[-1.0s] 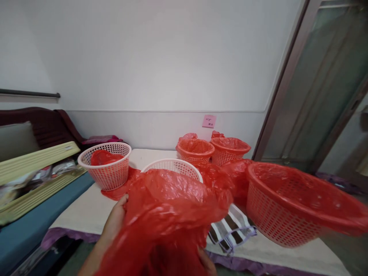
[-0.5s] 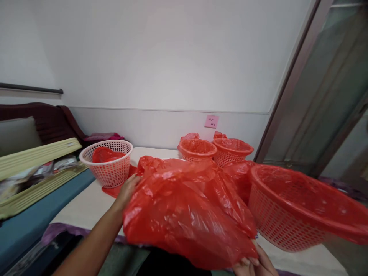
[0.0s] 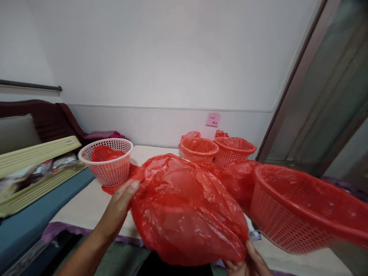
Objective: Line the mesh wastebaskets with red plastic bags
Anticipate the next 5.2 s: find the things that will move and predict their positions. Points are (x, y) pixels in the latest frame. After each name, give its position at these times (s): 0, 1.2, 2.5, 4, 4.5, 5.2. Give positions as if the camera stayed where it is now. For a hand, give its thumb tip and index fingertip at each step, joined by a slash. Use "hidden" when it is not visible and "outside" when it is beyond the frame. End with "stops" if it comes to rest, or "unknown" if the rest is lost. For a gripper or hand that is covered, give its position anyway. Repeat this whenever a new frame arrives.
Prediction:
red plastic bag: (187, 211) (180, 195) (175, 184) (178, 192) (169, 183) (166, 183)
left hand: (138, 179)/(148, 175) (144, 191)/(143, 187) (141, 187)/(140, 186) (159, 167)/(163, 170) (138, 164)/(142, 156) (141, 180)/(141, 171)
right hand: (244, 237)/(239, 222) (214, 209)/(213, 207) (215, 192)/(214, 191) (164, 228)/(162, 227) (169, 221)/(164, 217) (174, 212)/(167, 206)

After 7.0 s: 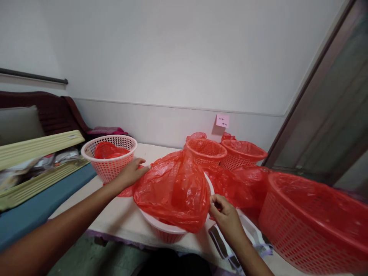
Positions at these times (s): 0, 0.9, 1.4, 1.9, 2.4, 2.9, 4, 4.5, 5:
pale pink mesh wastebasket: (173, 211) (173, 209) (173, 209) (172, 208) (171, 208) (172, 209) (174, 204) stops
left hand: (151, 166)/(148, 162) (149, 159)/(149, 160) (159, 168)/(161, 167) (168, 172)/(169, 173) (162, 163)/(164, 167) (156, 166)/(155, 164) (157, 154)/(156, 155) unknown
right hand: (208, 202)/(210, 207) (207, 195)/(206, 200) (204, 174)/(203, 171) (195, 169)/(193, 165) (182, 165)/(179, 167) (196, 162)/(195, 159) (199, 163)/(200, 167) (198, 166)/(197, 168) (199, 169)/(198, 171)

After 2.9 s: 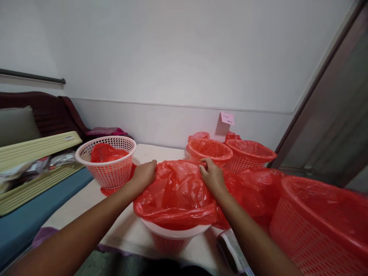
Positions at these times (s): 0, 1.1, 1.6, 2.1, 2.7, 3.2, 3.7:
red plastic bag: (175, 193) (178, 192) (177, 193) (176, 191) (176, 191) (175, 185) (167, 182)
pale pink mesh wastebasket: (174, 221) (177, 214) (177, 214) (176, 213) (176, 211) (171, 214) (164, 206)
left hand: (156, 170)/(156, 169) (157, 156)/(156, 158) unknown
right hand: (201, 166)/(200, 162) (203, 167)/(205, 171) (203, 169)/(202, 172) (204, 174)/(203, 176) (217, 196)/(212, 186) (203, 219)/(200, 202) (192, 237)/(187, 217)

